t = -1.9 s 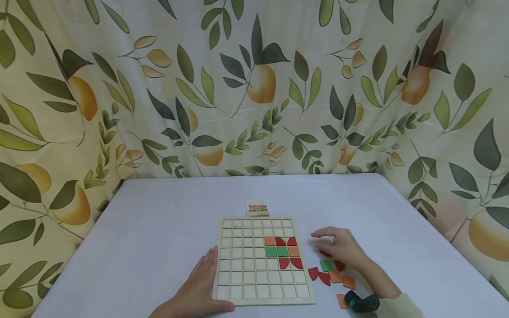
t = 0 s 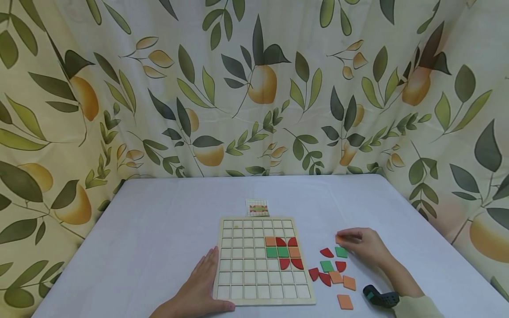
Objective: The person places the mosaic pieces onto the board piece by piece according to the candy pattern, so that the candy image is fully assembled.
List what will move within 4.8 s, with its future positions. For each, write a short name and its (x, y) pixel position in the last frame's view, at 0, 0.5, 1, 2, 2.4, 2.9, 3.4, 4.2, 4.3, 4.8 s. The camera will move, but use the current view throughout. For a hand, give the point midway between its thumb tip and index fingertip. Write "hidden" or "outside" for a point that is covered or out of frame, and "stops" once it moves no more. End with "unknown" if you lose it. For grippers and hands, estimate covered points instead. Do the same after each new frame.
orange square tile: (340, 239) (339, 238) (324, 236) (301, 240) (293, 246) (284, 251) (277, 259) (273, 262) stops
right hand: (346, 238) (344, 237) (330, 235) (306, 239) (297, 244) (289, 252) (283, 259) (280, 263) stops

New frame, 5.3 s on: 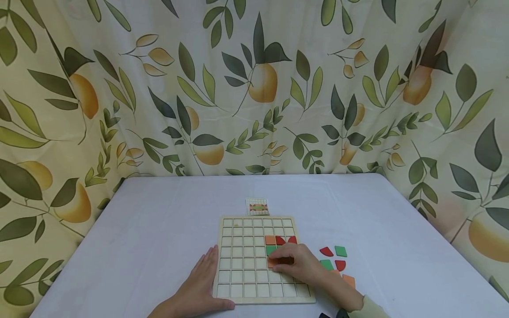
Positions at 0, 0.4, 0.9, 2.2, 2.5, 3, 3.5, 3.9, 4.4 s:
orange square tile: (349, 280) (349, 280) (349, 280) (349, 280) (349, 280) (348, 281) (348, 281) (348, 279) (331, 264)
right hand: (279, 262) (283, 261) (304, 259) (344, 269) (351, 273) (355, 280) (355, 281) (354, 278) (337, 264)

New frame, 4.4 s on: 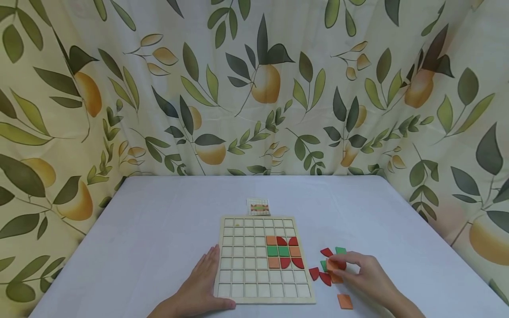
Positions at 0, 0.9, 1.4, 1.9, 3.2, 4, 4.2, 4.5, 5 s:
orange square tile: (332, 265) (298, 253) (288, 249) (278, 244) (265, 239) (261, 239) stops
right hand: (338, 265) (305, 254) (293, 249) (284, 243) (272, 239) (268, 239) (267, 239) (266, 240) (277, 237)

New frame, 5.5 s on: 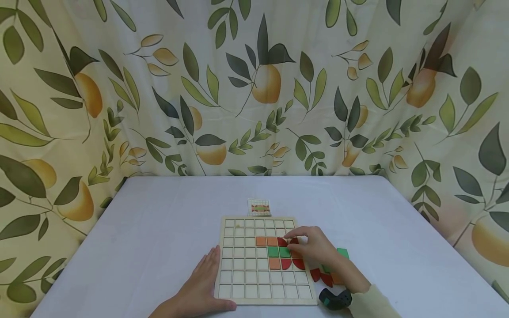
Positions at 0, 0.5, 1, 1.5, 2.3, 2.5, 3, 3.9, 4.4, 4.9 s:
green square tile: (343, 253) (343, 253) (343, 253) (343, 253) (343, 253) (343, 253) (343, 252) (341, 251) (331, 246) (323, 245)
right hand: (293, 241) (307, 243) (322, 243) (332, 244) (347, 248) (349, 250) (348, 252) (347, 249) (338, 244) (331, 243)

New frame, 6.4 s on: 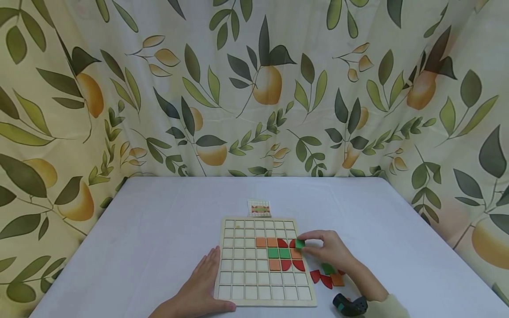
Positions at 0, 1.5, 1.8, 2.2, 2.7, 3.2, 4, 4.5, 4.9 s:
green square tile: (300, 244) (272, 248) (268, 250) (264, 251) stops
right hand: (307, 243) (280, 246) (276, 249) (272, 250) stops

